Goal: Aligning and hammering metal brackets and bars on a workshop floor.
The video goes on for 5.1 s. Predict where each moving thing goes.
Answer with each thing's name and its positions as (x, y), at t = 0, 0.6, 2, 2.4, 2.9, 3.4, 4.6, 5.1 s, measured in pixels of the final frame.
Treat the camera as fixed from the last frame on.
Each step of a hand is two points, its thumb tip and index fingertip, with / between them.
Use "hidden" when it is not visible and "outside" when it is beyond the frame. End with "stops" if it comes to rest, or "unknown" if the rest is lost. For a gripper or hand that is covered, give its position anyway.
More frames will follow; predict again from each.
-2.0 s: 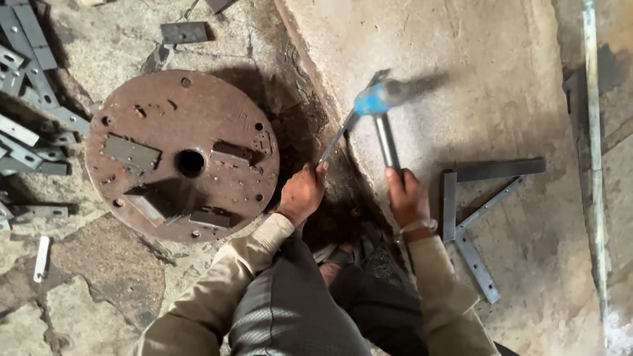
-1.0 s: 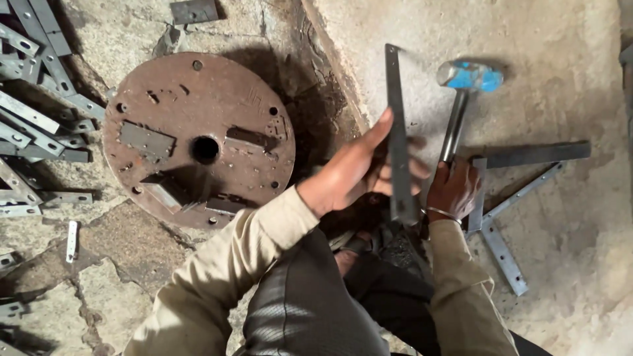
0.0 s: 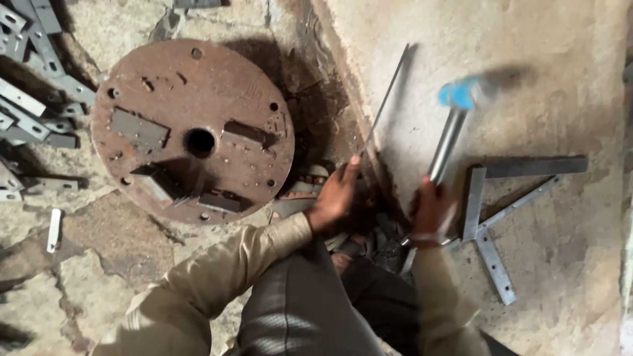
blue-headed hammer with steel handle: (452, 129) (576, 201) (448, 133) (452, 119) (450, 124) (421, 155) (452, 134) (458, 143)
long flat metal bar with holes: (381, 109) (367, 112) (417, 124) (442, 128) (429, 132) (371, 115) (368, 116) (379, 116)
left hand: (356, 159)/(356, 163) (344, 163)/(338, 162) (396, 101)/(451, 146) (420, 97)/(474, 141) (415, 109)/(459, 149) (347, 163)/(341, 170) (343, 165)/(341, 168) (349, 163)/(347, 168)
right hand: (424, 175)/(420, 187) (456, 192)/(449, 185) (425, 173)/(439, 180) (425, 175)/(438, 183) (427, 174)/(440, 181) (404, 190)/(398, 200) (437, 184)/(424, 194) (441, 176)/(434, 192)

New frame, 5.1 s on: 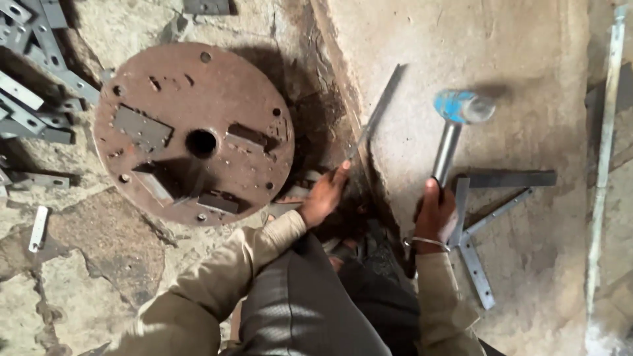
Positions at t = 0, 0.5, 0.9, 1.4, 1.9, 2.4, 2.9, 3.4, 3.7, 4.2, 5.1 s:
long flat metal bar with holes: (372, 122) (409, 127) (402, 130) (374, 133) (366, 133) stops
dark steel try square: (492, 180) (492, 180) (498, 174) (488, 145) (388, 163) (372, 161) (358, 158) (351, 156) stops
left hand: (344, 166)/(341, 171) (392, 101)/(436, 141) (392, 114)/(427, 150) (367, 170)/(364, 175) (353, 181)/(356, 187) (354, 183)/(355, 189) (346, 174)/(352, 183) (346, 172)/(352, 179) (345, 172)/(353, 181) (342, 173)/(348, 175) (347, 175)/(349, 178)
right hand: (431, 177)/(424, 193) (418, 189)/(433, 187) (445, 198)/(471, 198) (423, 232)/(434, 209) (366, 259)/(365, 230) (361, 256)/(362, 227) (364, 253)/(363, 224) (363, 248)/(365, 222) stops

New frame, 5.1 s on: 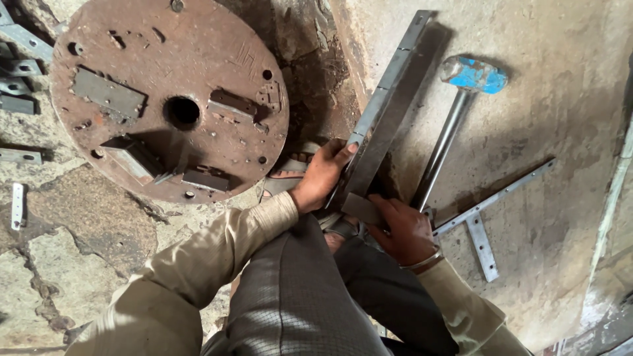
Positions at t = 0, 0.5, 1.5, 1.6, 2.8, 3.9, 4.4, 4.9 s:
long flat metal bar with holes: (380, 97) (381, 98) (380, 101) (380, 100) (386, 95) (385, 96) (459, 94) (497, 94)
dark steel try square: (384, 134) (379, 137) (377, 139) (377, 139) (380, 135) (383, 136) (543, 145) (511, 153)
left hand: (352, 144)/(354, 147) (359, 151)/(356, 151) (359, 151)/(352, 149) (358, 151)/(352, 149) (356, 144)/(354, 149) (351, 141)/(357, 142) (455, 104)/(466, 134) (489, 77)/(502, 133)
right hand: (368, 223)/(372, 195) (364, 225)/(368, 198) (356, 225)/(363, 198) (354, 224)/(362, 197) (363, 223)/(367, 196) (365, 224)/(371, 195) (465, 172)/(488, 167) (451, 174)/(470, 167)

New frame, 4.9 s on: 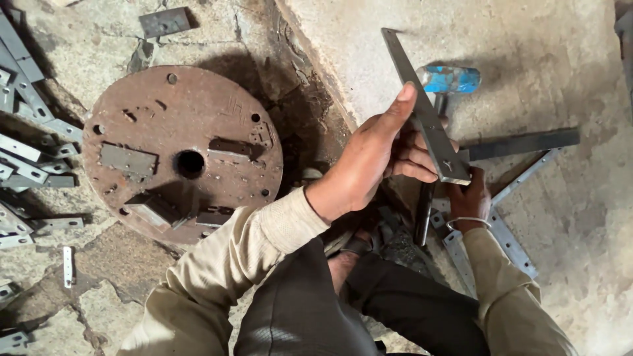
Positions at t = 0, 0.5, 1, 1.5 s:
long flat metal bar with holes: (420, 104) (422, 103) (420, 98) (409, 96)
left hand: (402, 93)/(443, 134) (397, 93)/(443, 125) (416, 120)/(438, 145) (403, 113)/(429, 138)

